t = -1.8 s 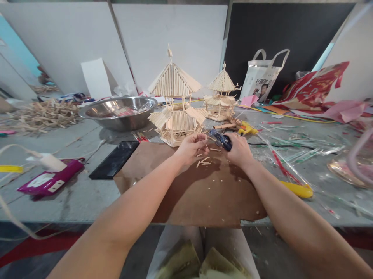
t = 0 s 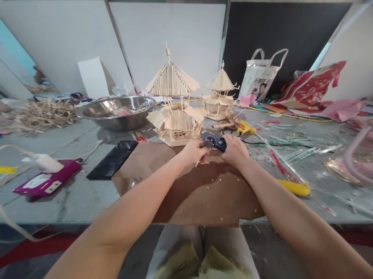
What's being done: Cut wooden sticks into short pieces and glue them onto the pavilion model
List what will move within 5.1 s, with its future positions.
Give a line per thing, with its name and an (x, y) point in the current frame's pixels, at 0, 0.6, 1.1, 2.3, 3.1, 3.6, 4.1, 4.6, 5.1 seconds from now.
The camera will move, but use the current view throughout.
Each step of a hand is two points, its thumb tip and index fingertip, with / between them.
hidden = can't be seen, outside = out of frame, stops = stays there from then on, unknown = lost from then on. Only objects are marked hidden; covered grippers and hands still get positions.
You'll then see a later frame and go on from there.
blue-handled cutting pliers: (220, 144) (219, 144) (223, 140) (219, 145) (218, 146) (218, 146) (218, 146) (219, 145) (229, 136)
right hand: (223, 150)/(222, 142) (222, 151)/(223, 144) (222, 147)/(226, 143) (221, 151)/(220, 141) (216, 151)/(220, 146) (219, 151)/(221, 146) (220, 151)/(222, 147) (217, 150)/(219, 145) (227, 143)/(233, 135)

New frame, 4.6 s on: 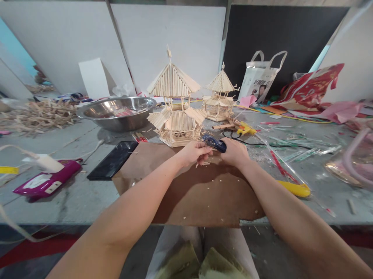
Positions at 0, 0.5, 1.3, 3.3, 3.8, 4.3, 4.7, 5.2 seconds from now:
blue-handled cutting pliers: (220, 146) (230, 137) (235, 133) (241, 135) (223, 135) (218, 147) (215, 152) (215, 152)
short wooden stick piece: hidden (212, 147) hidden hidden (196, 142) (202, 149) (205, 152) (203, 151)
left hand: (214, 149)/(211, 154) (213, 153)/(210, 159) (207, 159)/(204, 160) (215, 142)/(217, 142) (198, 145)/(199, 145) (205, 152)/(205, 153) (212, 156)/(207, 160) (212, 157)/(208, 161)
right hand: (218, 151)/(220, 146) (228, 144)/(233, 136) (238, 130)/(232, 128) (242, 142)/(242, 130) (224, 143)/(223, 129) (222, 154)/(220, 139) (218, 157)/(216, 146) (218, 156)/(217, 148)

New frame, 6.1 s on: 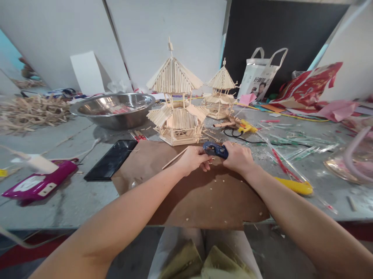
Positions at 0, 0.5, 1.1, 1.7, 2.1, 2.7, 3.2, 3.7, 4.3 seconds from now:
blue-handled cutting pliers: (221, 151) (222, 151) (226, 145) (228, 148) (225, 150) stops
yellow hot glue gun: (247, 127) (247, 127) (247, 127) (247, 127) (247, 127) (239, 126) (243, 117) (245, 118) (229, 121)
short wooden stick piece: hidden hidden (209, 150) (206, 145) (206, 148) (203, 145) stops
left hand: (216, 156)/(212, 159) (215, 156)/(212, 158) (213, 155)/(210, 157) (207, 150)/(206, 154) (207, 152)/(205, 158) (204, 150)/(203, 157) (202, 146)/(200, 153) (203, 149)/(202, 155) (202, 148)/(199, 153)
right hand: (223, 157)/(223, 148) (224, 157)/(225, 150) (227, 152)/(227, 141) (222, 155)/(229, 145) (240, 128)/(242, 132) (237, 122)/(237, 126) (239, 127)/(243, 124) (238, 120)/(238, 123) (216, 134)/(218, 133)

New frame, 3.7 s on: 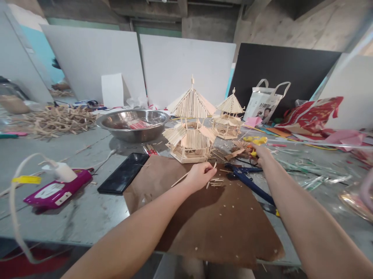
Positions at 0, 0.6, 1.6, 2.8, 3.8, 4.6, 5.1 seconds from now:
yellow hot glue gun: (256, 142) (248, 150) (243, 157) (242, 161) stops
short wooden stick piece: (215, 165) (215, 165) (220, 167) (205, 150) (207, 151) stops
left hand: (216, 170)/(214, 175) (215, 169)/(211, 173) (220, 167)/(219, 171) (202, 150)/(202, 155) stops
right hand: (249, 143)/(248, 145) (231, 158)/(232, 156) (223, 168)/(225, 162) (228, 166)/(229, 166) (227, 165)/(232, 169) stops

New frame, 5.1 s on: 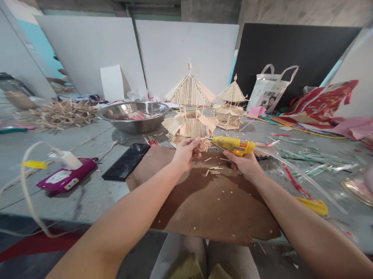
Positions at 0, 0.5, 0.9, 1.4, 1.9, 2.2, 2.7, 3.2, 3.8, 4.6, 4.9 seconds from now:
short wooden stick piece: (205, 139) (205, 139) (205, 139) (205, 139) (205, 140) (205, 138) (206, 138) (206, 139) (199, 133) (178, 126) (179, 126)
left hand: (202, 139)/(202, 143) (202, 139)/(202, 143) (202, 139)/(201, 143) (202, 139)/(201, 143) (202, 139)/(201, 143) (202, 139)/(201, 143) (202, 139)/(201, 143) (202, 139)/(201, 143) (197, 133)/(196, 138) (173, 126)/(173, 129) (174, 127)/(173, 130)

